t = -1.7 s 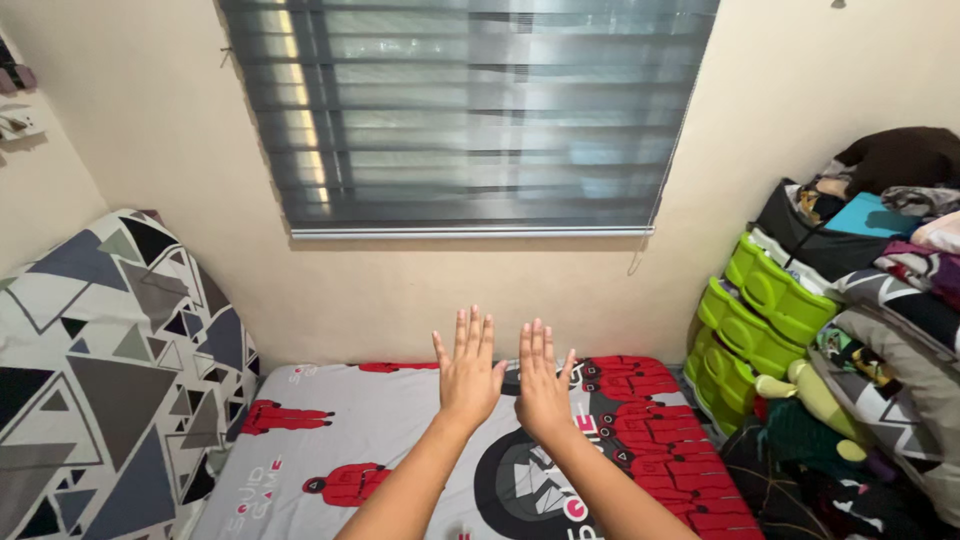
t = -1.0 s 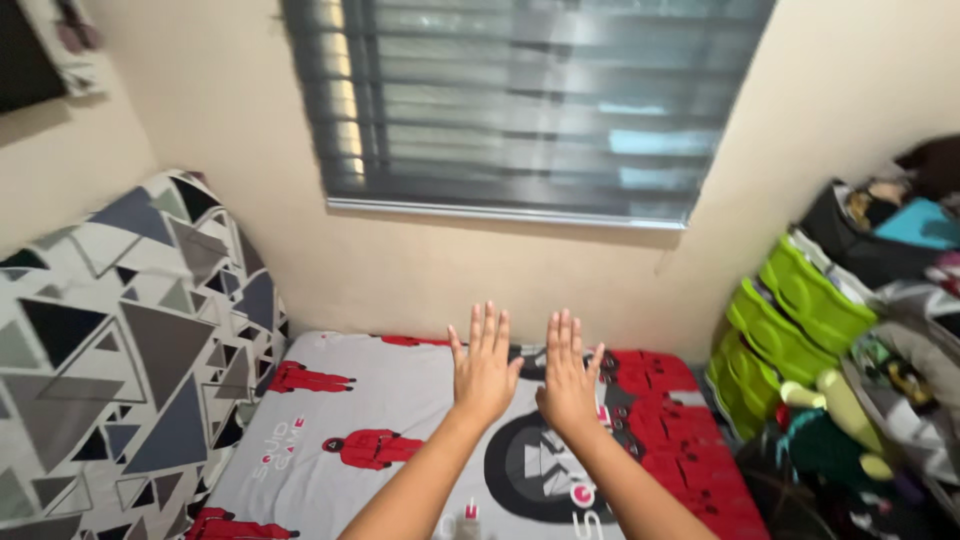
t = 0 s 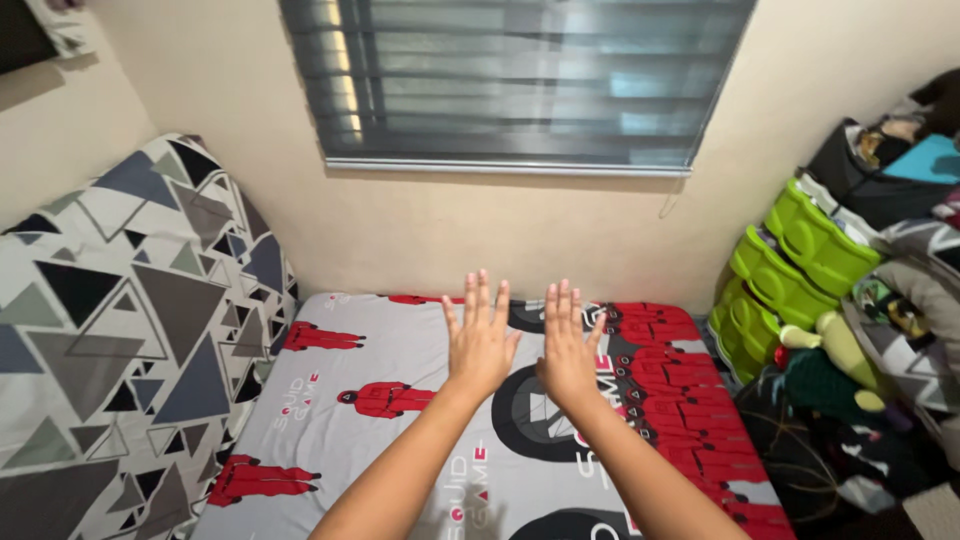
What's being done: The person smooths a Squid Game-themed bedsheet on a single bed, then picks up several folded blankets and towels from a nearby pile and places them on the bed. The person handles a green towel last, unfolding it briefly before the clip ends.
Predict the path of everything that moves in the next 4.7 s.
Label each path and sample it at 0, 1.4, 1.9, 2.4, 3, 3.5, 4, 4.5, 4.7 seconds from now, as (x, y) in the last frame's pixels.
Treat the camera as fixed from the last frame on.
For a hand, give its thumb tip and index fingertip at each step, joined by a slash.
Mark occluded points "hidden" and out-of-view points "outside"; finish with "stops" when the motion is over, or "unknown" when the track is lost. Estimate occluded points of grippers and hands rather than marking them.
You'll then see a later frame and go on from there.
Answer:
Squid Game print bedsheet: (480, 435) (480, 435) (462, 427) (449, 433) (449, 424) (446, 418) (453, 428) (448, 409) (440, 404)
left hand: (520, 333)/(502, 281) (479, 489)/(484, 454) outside/(480, 536) (458, 475)/(462, 471) (463, 536)/(461, 507) (408, 453)/(415, 436) (422, 469)/(425, 449) (410, 449)/(423, 430) (406, 472)/(415, 449)
right hand: (550, 355)/(555, 288) (509, 495)/(507, 453) outside/(491, 533) (505, 476)/(500, 468) (512, 525)/(501, 507) (560, 475)/(554, 454) (541, 495)/(552, 474) (552, 461)/(541, 444) (536, 486)/(527, 465)

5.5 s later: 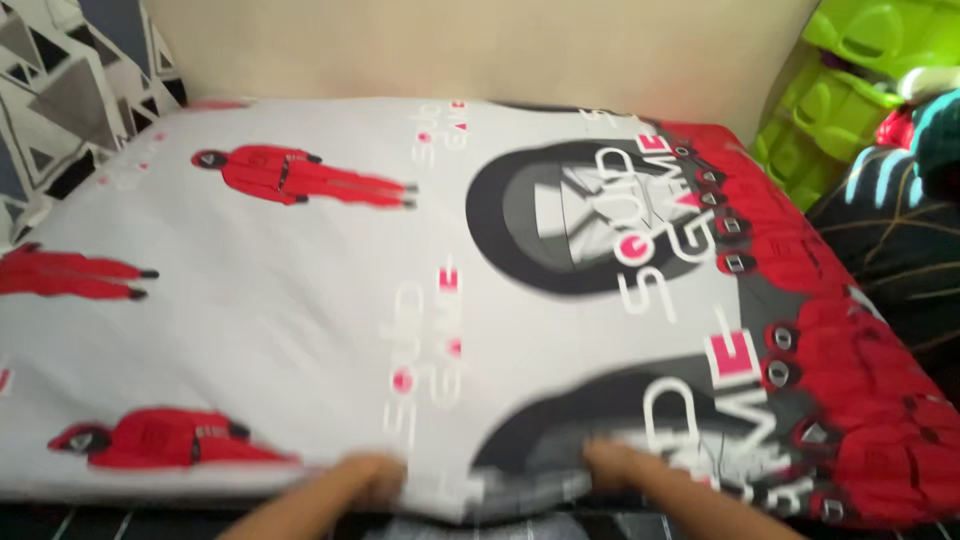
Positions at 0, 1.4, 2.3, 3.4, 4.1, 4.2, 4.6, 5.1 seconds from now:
Squid Game print bedsheet: (462, 262) (468, 211) (473, 257) (468, 258) (497, 236) (500, 236) (521, 246) (518, 261)
left hand: (396, 462)/(407, 457) (374, 347)/(397, 308) (399, 426)/(403, 416) (386, 482)/(411, 447) (426, 536)/(432, 498) (429, 539)/(428, 506) (594, 473)/(610, 469) (595, 537)/outside
right hand: (592, 499)/(600, 479) (628, 391)/(619, 343) (587, 471)/(591, 451) (593, 510)/(564, 453) outside/(586, 522) outside/(588, 520) outside/(590, 528) outside

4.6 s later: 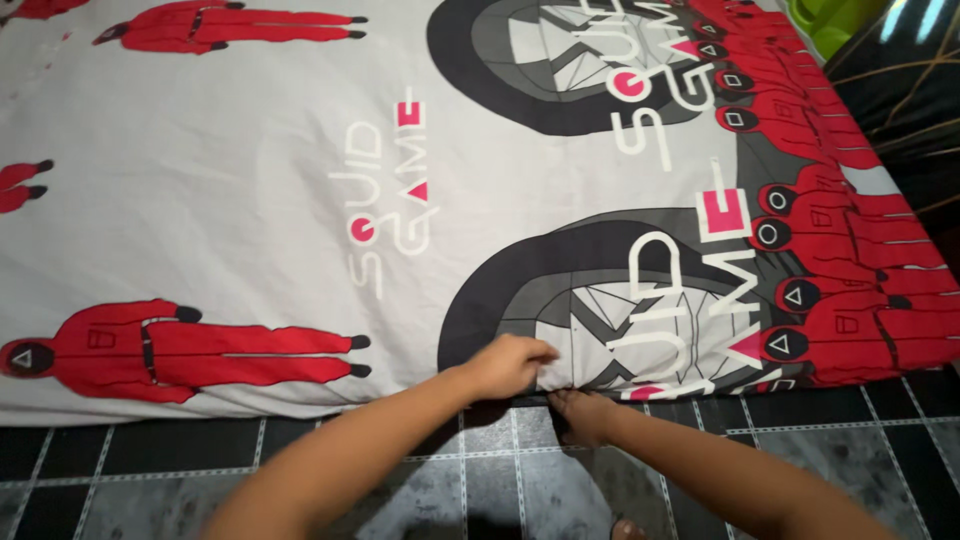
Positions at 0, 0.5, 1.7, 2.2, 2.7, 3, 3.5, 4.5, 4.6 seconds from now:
Squid Game print bedsheet: (426, 117) (430, 135) (339, 94) (317, 114) (331, 138) (361, 136) (384, 161) (369, 96) (380, 100)
left hand: (541, 359)/(556, 351) (550, 407)/(540, 415) (286, 470)/(267, 424) (270, 449)/(246, 430) (187, 420)/(133, 387) (248, 369)/(199, 339) (417, 322)/(395, 281) (471, 233)/(474, 200) (455, 230)/(445, 194)
right hand: (566, 444)/(548, 390) (565, 443)/(558, 408) (423, 436)/(404, 397) (342, 430)/(362, 393) (405, 326)/(406, 278) (441, 318)/(446, 286) (522, 298)/(541, 262) (462, 235)/(456, 196) (482, 230)/(483, 193)

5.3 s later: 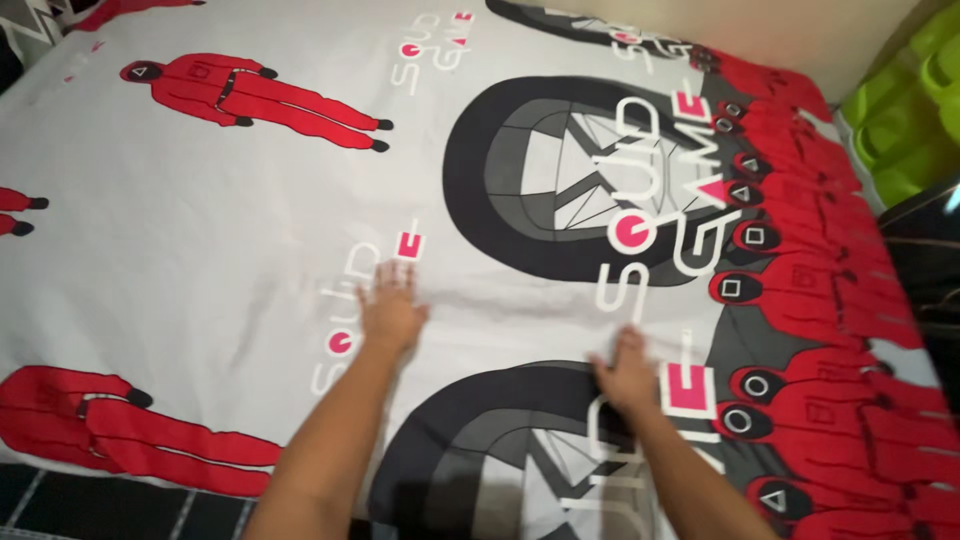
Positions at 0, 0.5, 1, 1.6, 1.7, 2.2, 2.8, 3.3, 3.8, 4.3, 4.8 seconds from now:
Squid Game print bedsheet: (432, 234) (415, 229) (431, 252) (451, 274) (453, 266) (460, 261) (474, 144) (495, 108) (504, 91) (533, 110) (615, 170)
left hand: (426, 308)/(409, 267) (515, 321)/(527, 273) (514, 272)/(520, 234) (505, 218)/(497, 192) (509, 201)/(500, 177) (519, 181)/(508, 154) (498, 138)/(493, 108) (516, 32)/(505, 14) (525, 8)/outside (531, 43)/(519, 24) (660, 146)/(660, 115)
right hand: (592, 354)/(626, 325) (524, 309)/(534, 259) (523, 271)/(529, 235) (568, 227)/(587, 199) (566, 209)/(586, 184) (554, 218)/(577, 189) (521, 171)/(547, 136) (542, 44)/(560, 25) (539, 15)/outside (573, 50)/(591, 21) (748, 188)/(786, 170)

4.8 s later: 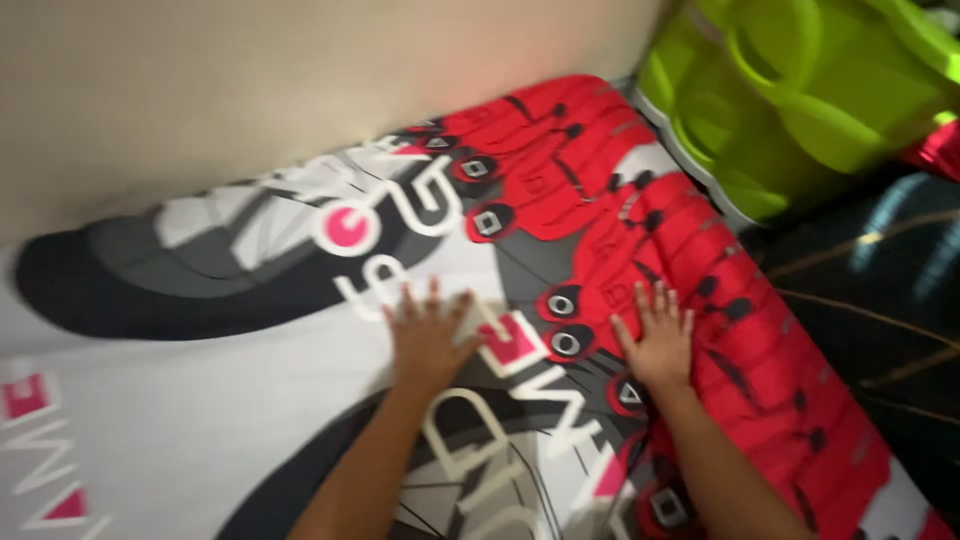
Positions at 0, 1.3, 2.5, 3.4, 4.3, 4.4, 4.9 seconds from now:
Squid Game print bedsheet: (450, 382) (303, 530) outside outside outside outside outside
left hand: (487, 338)/(469, 290) (306, 509)/(265, 467) outside outside outside outside outside
right hand: (611, 318)/(641, 277) (574, 421)/(606, 376) outside outside outside outside outside

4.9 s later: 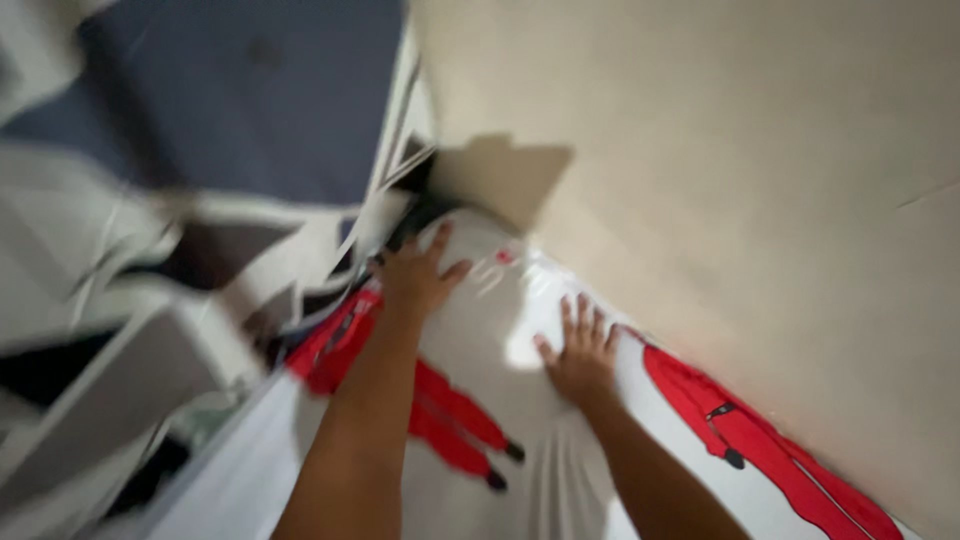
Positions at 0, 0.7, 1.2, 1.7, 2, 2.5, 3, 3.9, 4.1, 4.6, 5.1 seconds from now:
Squid Game print bedsheet: (487, 413) (563, 369) (638, 290) (657, 283) (686, 294) (719, 313) (736, 331) (684, 281) (663, 275) (640, 283) (726, 362)
left hand: (468, 271)/(443, 227) (548, 286)/(548, 242) (604, 219)/(602, 179) (692, 164)/(673, 151) (703, 170)/(677, 155) (805, 218)/(800, 204) (734, 202)/(723, 193) (629, 132)/(606, 112) (638, 127)/(612, 122) (637, 147)/(627, 125) (603, 184)/(595, 156)
right hand: (535, 341)/(565, 300) (572, 280)/(601, 244) (713, 231)/(743, 210) (717, 178)/(731, 186) (755, 191)/(755, 189) (837, 228)/(843, 234) (836, 260)/(852, 251) (733, 211)/(750, 186) (672, 169)/(680, 152) (659, 164)/(673, 146) (901, 317)/(935, 308)

